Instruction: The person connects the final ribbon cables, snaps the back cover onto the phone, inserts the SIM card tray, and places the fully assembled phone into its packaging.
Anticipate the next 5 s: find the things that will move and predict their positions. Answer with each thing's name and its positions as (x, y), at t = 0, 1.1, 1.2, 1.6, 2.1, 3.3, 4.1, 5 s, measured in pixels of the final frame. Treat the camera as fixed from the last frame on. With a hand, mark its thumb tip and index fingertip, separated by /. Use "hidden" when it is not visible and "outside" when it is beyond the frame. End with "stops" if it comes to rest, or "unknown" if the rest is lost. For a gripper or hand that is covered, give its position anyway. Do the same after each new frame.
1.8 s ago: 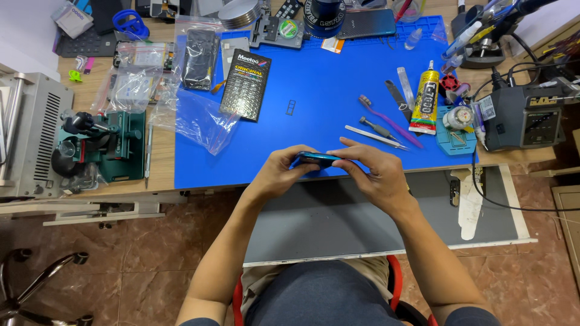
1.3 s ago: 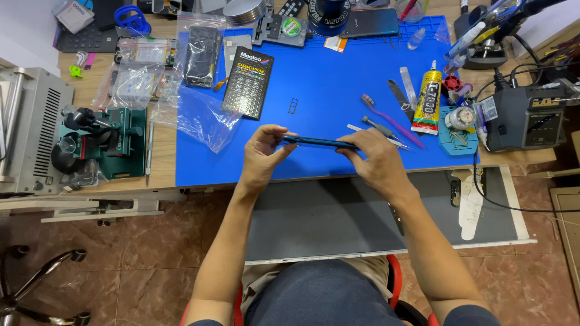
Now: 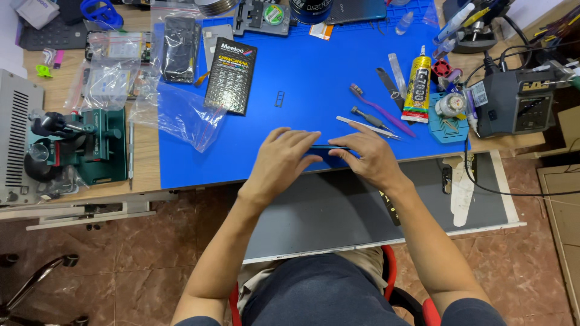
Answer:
teal smartphone: (321, 148) (315, 152) (316, 151) (320, 149) (310, 159) (303, 155) (318, 153) (303, 133)
left hand: (320, 157)/(320, 134) (332, 154)/(335, 146) (330, 153)/(334, 145) (319, 158)/(318, 143) (312, 163)/(311, 152) (300, 158)/(305, 149) (304, 158)/(307, 148) (294, 141)/(298, 147)
right hand: (329, 151)/(327, 144) (340, 155)/(340, 148) (341, 153)/(340, 145) (334, 156)/(335, 147) (323, 164)/(323, 153) (306, 153)/(313, 149) (340, 152)/(336, 144) (302, 179)/(315, 144)

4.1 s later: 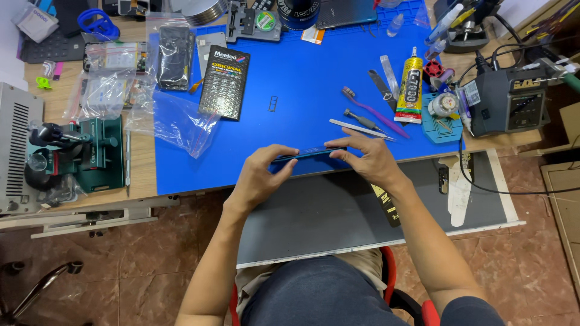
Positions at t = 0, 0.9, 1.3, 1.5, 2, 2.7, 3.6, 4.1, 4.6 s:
teal smartphone: (310, 156) (293, 136) (296, 141) (295, 140) (296, 133) (299, 127) (317, 155) (323, 160) (318, 157)
left hand: (296, 161)/(299, 151) (284, 145)/(290, 151) (301, 154)/(297, 130) (300, 153)/(298, 129) (303, 150)/(290, 119) (306, 145)/(287, 108) (315, 161)/(315, 147) (319, 162)/(319, 153) (311, 173)/(305, 143)
right hand: (331, 154)/(327, 146) (294, 181)/(307, 147) (307, 181)/(310, 146) (309, 180)/(310, 145) (314, 173)/(310, 139) (309, 168)/(309, 136) (316, 161)/(318, 150) (317, 164)/(322, 156) (331, 163)/(331, 153)

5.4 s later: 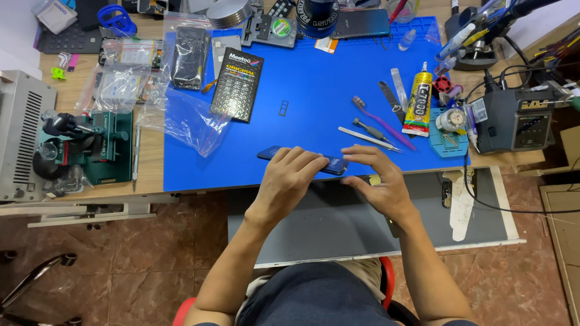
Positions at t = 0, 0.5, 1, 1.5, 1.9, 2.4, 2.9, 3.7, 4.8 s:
teal smartphone: (304, 160) (311, 166) (309, 167) (311, 170) (297, 170) (278, 169) (311, 177) (312, 168) (285, 167)
left hand: (316, 161)/(329, 162) (324, 171)/(328, 162) (325, 172)/(330, 166) (301, 170)/(303, 163) (284, 174)/(286, 158) (280, 178)/(279, 156) (305, 179)/(312, 164) (303, 174)/(304, 158) (277, 170)/(283, 157)
right hand: (341, 179)/(345, 157) (333, 171)/(333, 163) (331, 173)/(333, 169) (319, 180)/(320, 161) (309, 172)/(309, 166) (289, 169)/(285, 163) (309, 181)/(307, 170) (323, 171)/(323, 165) (290, 167)/(295, 161)

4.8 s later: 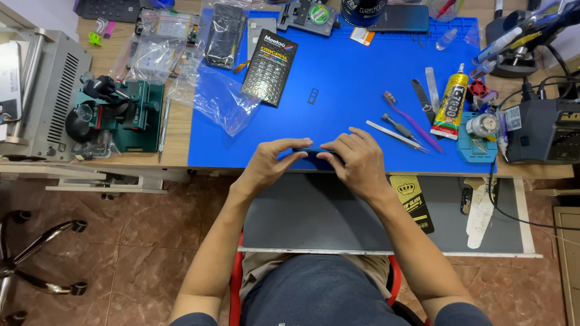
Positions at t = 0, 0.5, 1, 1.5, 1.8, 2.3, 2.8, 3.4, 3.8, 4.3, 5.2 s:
teal smartphone: (314, 152) (281, 127) (283, 133) (294, 139) (298, 143) (298, 143) (299, 143) (303, 148) (309, 149) (289, 128) (315, 130)
SIM card tray: (313, 96) (313, 96) (324, 86) (328, 109) (322, 111) (323, 114) (329, 114) (326, 121) hidden hidden hidden
left hand: (306, 154)/(314, 142) (268, 120)/(277, 114) (276, 125)/(272, 114) (292, 123)/(284, 112) (298, 126)/(282, 104) (300, 127)/(280, 102) (299, 127)/(282, 102) (305, 132)/(288, 103) (310, 133)/(299, 104) (265, 99)/(313, 91) (318, 119)/(326, 111)
right hand: (319, 153)/(324, 148) (315, 97)/(319, 87) (330, 80)/(331, 88) (336, 104)/(334, 98) (329, 107)/(329, 101) (329, 109)/(328, 104) (337, 108)/(335, 114) (327, 116)/(326, 124) (326, 122)/(318, 122) (318, 169)/(316, 152) (342, 149)/(327, 145)

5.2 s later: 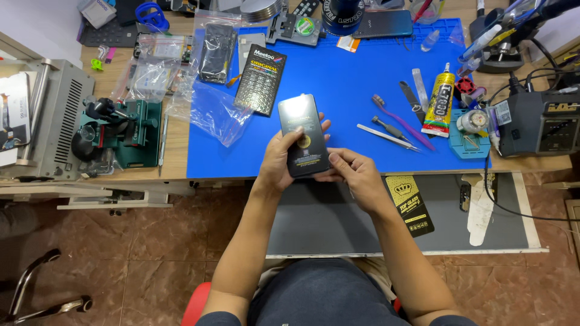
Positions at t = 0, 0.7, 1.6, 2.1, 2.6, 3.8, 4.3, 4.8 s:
teal smartphone: (304, 136) (306, 135) (305, 132) (324, 129) (307, 124) (315, 105) (318, 89) (313, 85)
purple toothbrush: (403, 123) (403, 123) (403, 123) (403, 123) (394, 110) (429, 115) stops
small gray screwdriver: (391, 129) (391, 129) (391, 129) (391, 129) (392, 117) hidden (424, 105) (424, 105)
silver tweezers: (385, 136) (385, 136) (385, 136) (385, 136) (386, 117) (418, 114) stops
dark flat pry tool: (411, 99) (411, 99) (411, 99) (411, 99) (418, 90) (413, 85) stops
left hand: (305, 126)/(313, 118) (309, 132)/(310, 120) (313, 131)/(310, 121) (332, 129)/(328, 114) (313, 124)/(309, 112) (312, 97)/(307, 90) (312, 81)/(304, 73) (306, 75)/(302, 68)
right hand: (331, 153)/(317, 150) (328, 157)/(327, 143) (318, 164)/(307, 155) (329, 146)/(325, 142) (384, 117)/(398, 102) (385, 123)/(385, 115) (322, 166)/(337, 137) (285, 190)/(286, 177)

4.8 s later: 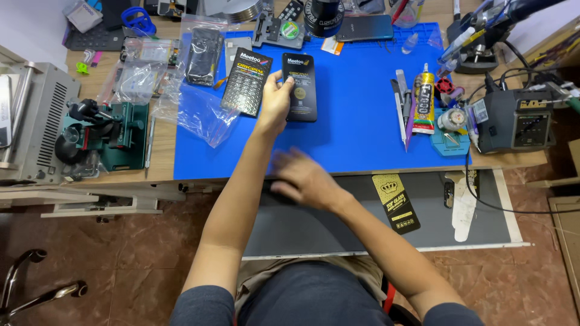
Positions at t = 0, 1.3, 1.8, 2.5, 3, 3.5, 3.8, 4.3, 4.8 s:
teal smartphone: (299, 87) (333, 109) (333, 108) (344, 101) (332, 112) (331, 115) (317, 121) (326, 113) (320, 115)
black Meetoo package: (246, 81) (247, 74) (270, 86) (317, 100) (303, 112) (308, 114) (296, 123) (236, 53) (234, 42)
empty clear plastic bag: (201, 114) (195, 108) (206, 100) (273, 96) (269, 110) (286, 121) (296, 159) (239, 82) (229, 74)
left hand: (291, 77)/(288, 71) (258, 101)/(225, 74) (258, 94)/(250, 84) (299, 124)/(258, 89) (275, 136)/(259, 126) (295, 144)/(298, 116) (304, 136)/(304, 119) (239, 54)/(222, 39) (235, 132)/(228, 118)
right hand: (271, 189)/(272, 176) (331, 114)/(335, 112) (332, 114)/(337, 112) (345, 105)/(345, 104) (333, 115)/(334, 110) (331, 118)/(331, 112) (316, 127)/(319, 118) (322, 117)/(324, 113) (320, 118)/(324, 111)

